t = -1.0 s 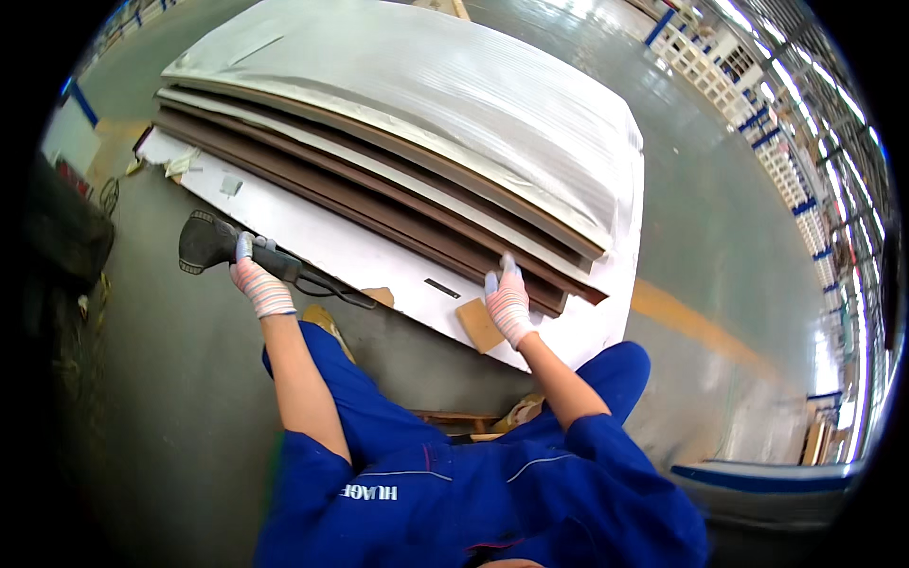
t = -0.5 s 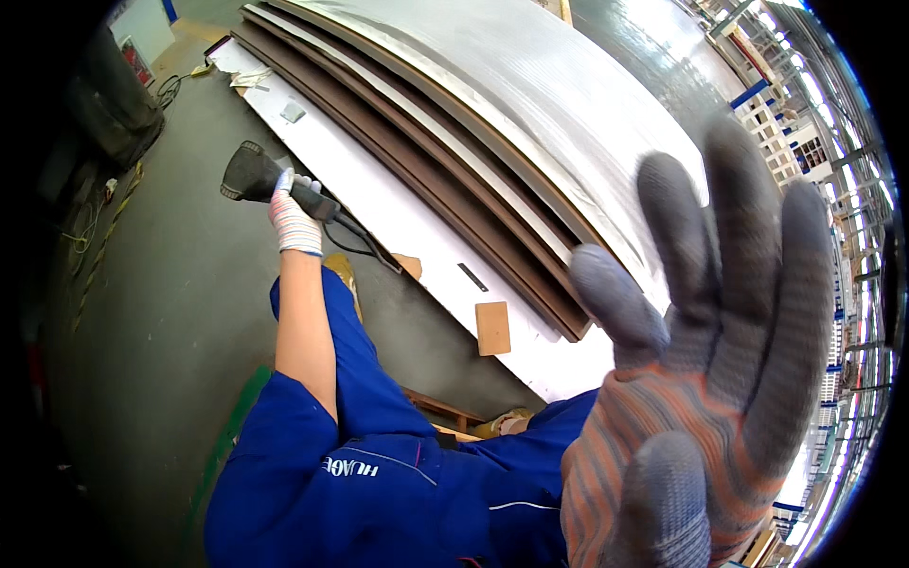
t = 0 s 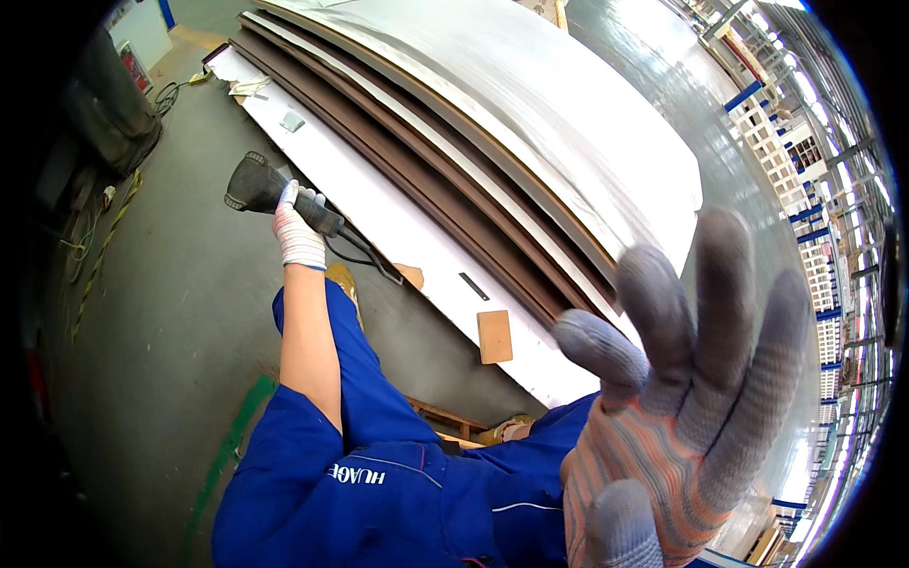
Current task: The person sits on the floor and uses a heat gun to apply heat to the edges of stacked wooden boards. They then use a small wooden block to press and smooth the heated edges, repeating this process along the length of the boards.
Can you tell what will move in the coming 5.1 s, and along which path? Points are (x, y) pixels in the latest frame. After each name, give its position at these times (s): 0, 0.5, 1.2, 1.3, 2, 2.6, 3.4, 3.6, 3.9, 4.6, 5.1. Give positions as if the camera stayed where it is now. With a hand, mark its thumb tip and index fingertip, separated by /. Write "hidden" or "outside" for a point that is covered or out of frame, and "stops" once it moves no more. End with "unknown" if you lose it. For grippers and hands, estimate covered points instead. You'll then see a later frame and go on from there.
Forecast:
teal and black heat gun: (266, 187) (283, 200) (408, 174) (408, 191) (445, 256) (420, 223) (409, 202) (390, 191) (382, 167) (358, 154) (346, 144)
small wooden block: (494, 337) (494, 337) (479, 352) (474, 353) (531, 280) (533, 282) (520, 261) (504, 245) (503, 239) (470, 210) (459, 199)
left hand: (291, 180)/(295, 190) (319, 209)/(315, 212) (385, 208)/(399, 202) (383, 226)/(395, 215) (412, 293)/(431, 267) (393, 254)/(410, 238) (376, 225)/(399, 209) (367, 214)/(383, 205) (358, 194)/(377, 178) (333, 184)/(347, 167) (325, 177)/(335, 166)
right hand: (627, 447)/(779, 241) (512, 307)/(528, 294) (480, 328)/(504, 345) (480, 326)/(495, 346) (559, 285)/(552, 299) (559, 282)/(541, 291) (531, 253)/(521, 261) (523, 242)/(519, 247) (520, 230)/(506, 232) (482, 204)/(464, 210) (472, 190)/(454, 195)

